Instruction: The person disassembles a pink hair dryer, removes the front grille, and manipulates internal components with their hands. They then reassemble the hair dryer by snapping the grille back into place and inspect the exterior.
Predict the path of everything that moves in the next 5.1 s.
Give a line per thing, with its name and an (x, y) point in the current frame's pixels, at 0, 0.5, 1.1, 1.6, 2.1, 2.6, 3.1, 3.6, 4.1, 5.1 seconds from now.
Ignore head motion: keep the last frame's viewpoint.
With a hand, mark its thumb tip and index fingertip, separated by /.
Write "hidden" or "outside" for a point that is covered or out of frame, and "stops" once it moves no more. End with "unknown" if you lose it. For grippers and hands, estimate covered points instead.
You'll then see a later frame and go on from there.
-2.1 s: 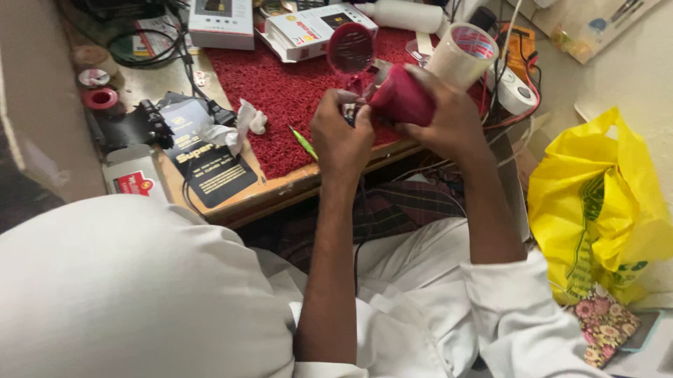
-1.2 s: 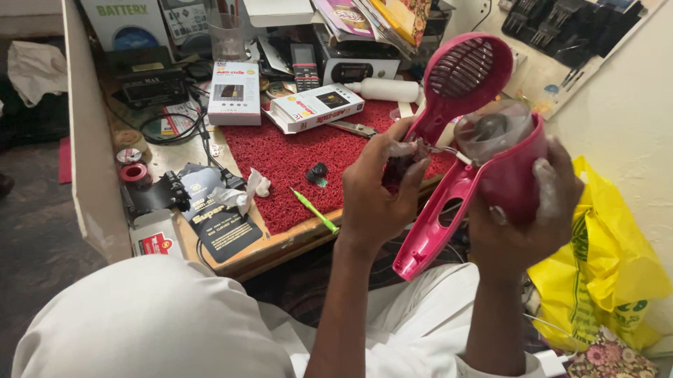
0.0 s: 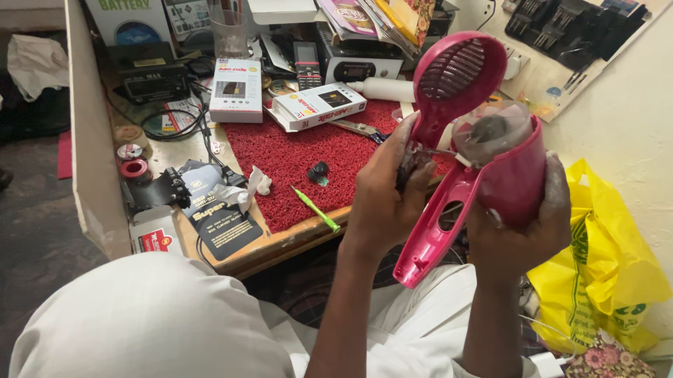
pink hair dryer: (463, 155) (461, 154) (458, 159) (383, 151) (378, 152) (379, 152) (390, 146) (395, 145) (395, 144) (392, 150)
left hand: (430, 164)/(411, 117) (424, 158)/(403, 109) (429, 161)/(403, 108) (343, 141)/(365, 150) (356, 155)/(358, 141) (359, 156)/(358, 144) (373, 162)/(371, 145) stops
right hand: (473, 180)/(548, 165) (464, 193)/(529, 163) (465, 191)/(513, 160) (416, 169)/(419, 157) (428, 155)/(430, 150) (416, 179)/(427, 177) (381, 173)/(385, 169) (386, 173)/(388, 172) (390, 173)/(390, 169) (380, 173)/(382, 169)

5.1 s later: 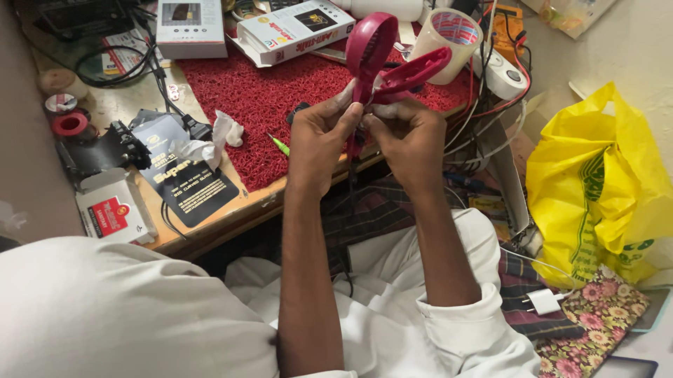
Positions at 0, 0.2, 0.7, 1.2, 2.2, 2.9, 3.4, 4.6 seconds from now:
pink hair dryer: (381, 86) (375, 84) (360, 82) (360, 86) (368, 93) (366, 94) (370, 95) (363, 96)
left hand: (358, 106)/(359, 83) (356, 106)/(357, 80) (337, 95)/(338, 75) (323, 93)/(347, 98) (354, 102)/(365, 106) (352, 102)/(355, 106) (350, 108)/(358, 102) (334, 91)/(348, 90)
right hand: (367, 117)/(369, 111) (363, 117)/(365, 114) (350, 115)/(356, 99) (360, 126)/(360, 118) (362, 122)/(348, 126) (364, 120)/(346, 126) (365, 116)/(346, 122) (359, 113)/(339, 126)

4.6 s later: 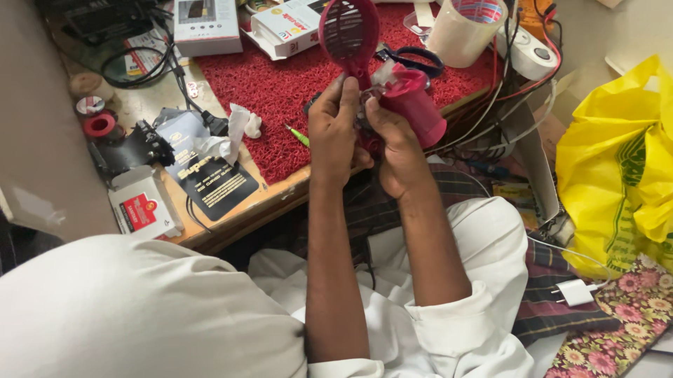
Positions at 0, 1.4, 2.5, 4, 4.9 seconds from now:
pink hair dryer: (381, 84) (382, 83) (369, 77) (391, 75) (404, 74)
left hand: (350, 80)/(365, 79) (357, 81)/(366, 75) (336, 80)/(355, 84) (363, 88)/(377, 70) (374, 102)/(358, 66)
right hand: (377, 103)/(356, 116) (368, 101)/(354, 113) (373, 106)/(351, 107) (394, 94)/(380, 88) (379, 112)/(371, 100)

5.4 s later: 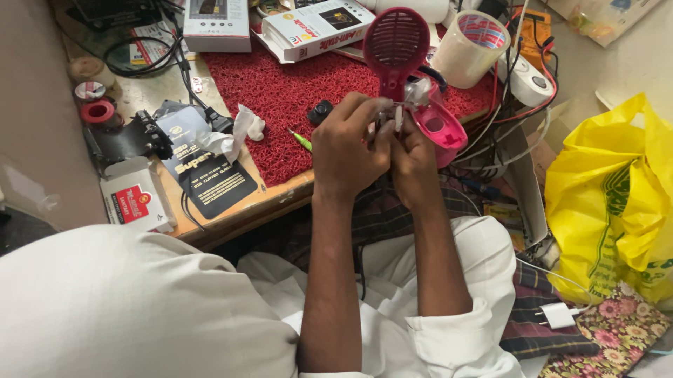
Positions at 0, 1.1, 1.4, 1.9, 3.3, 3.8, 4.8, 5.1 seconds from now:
pink hair dryer: (412, 97) (413, 113) (418, 106) (416, 96) (405, 98) (404, 98) (403, 100) (399, 108)
thin green screwdriver: (302, 142) (302, 142) (302, 142) (302, 142) (302, 142) (302, 142) (302, 142) (319, 162)
left hand: (389, 123)/(389, 104) (396, 132)/(396, 116) (401, 127)/(398, 108) (397, 121)/(394, 106) (376, 111)/(364, 95) (375, 112)/(368, 102) (363, 104)/(362, 95) (371, 103)/(368, 90)
right hand: (386, 132)/(378, 115) (389, 144)/(385, 133) (393, 139)/(388, 121) (414, 124)/(398, 112) (399, 114)/(371, 126) (398, 108)/(383, 115) (384, 143)/(376, 120) (376, 162)/(373, 152)

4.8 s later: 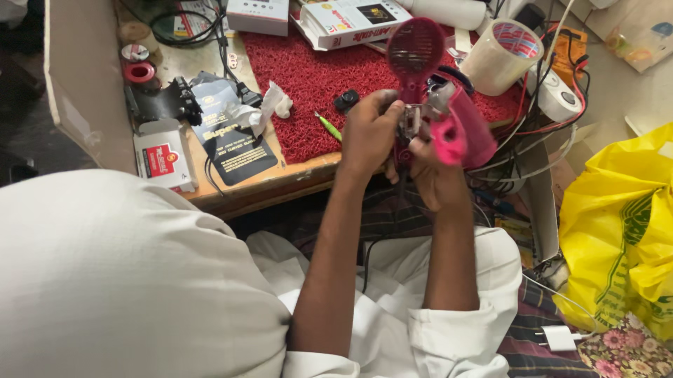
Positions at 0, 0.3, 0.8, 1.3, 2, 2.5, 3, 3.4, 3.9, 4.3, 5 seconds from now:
pink hair dryer: (436, 105) (431, 113) (437, 113) (432, 132) (430, 147) (446, 171) (465, 181) (470, 142) (443, 117) (447, 98) (368, 97)
thin green screwdriver: (330, 128) (346, 154) (369, 168) (372, 179) (386, 203) (381, 233) (557, 151) (510, 132) (506, 122) stops
left hand: (397, 104)/(396, 96) (405, 105)/(403, 92) (412, 96)/(420, 90) (413, 103)/(422, 101) (421, 118)/(423, 116) (448, 145)/(443, 153) (468, 134)/(472, 157) (449, 90)/(470, 112) (409, 70)/(437, 81) (393, 62)/(431, 72) (332, 86)/(363, 89)
right hand: (413, 143)/(408, 120) (403, 160)/(400, 151) (437, 152)/(407, 150) (376, 196)/(383, 181) (396, 228)/(402, 202) (402, 230)/(405, 216) (570, 172)/(578, 166) (522, 154)/(543, 142) (408, 239)/(401, 222) (439, 223)/(453, 186) (355, 162)/(374, 114)

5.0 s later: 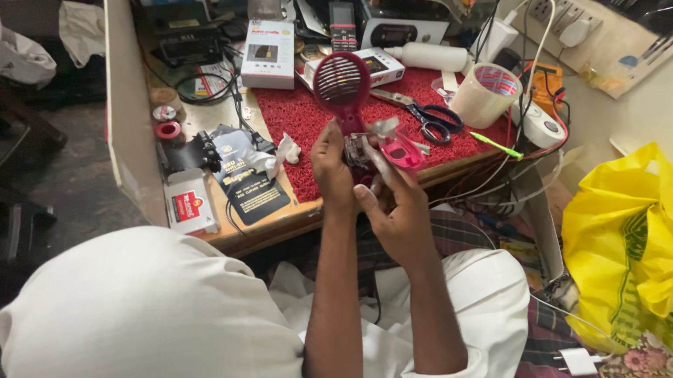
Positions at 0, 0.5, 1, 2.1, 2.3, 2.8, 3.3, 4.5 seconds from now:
crumpled white tissue: (277, 156) (277, 156) (277, 156) (262, 164) (262, 166) (268, 156) stops
left hand: (332, 123)/(359, 124) (332, 124)/(349, 136) (330, 123)/(352, 127) (326, 132)/(343, 125) (327, 132)/(343, 125) (329, 132)/(346, 127) (327, 132)/(345, 127) (324, 125)/(347, 119)
right hand: (357, 190)/(371, 146) (367, 173)/(365, 140) (360, 187)/(359, 156) (291, 157)/(289, 153) (283, 161)/(285, 157) (281, 182)/(280, 182) (291, 211)/(286, 203) (377, 162)/(384, 147)

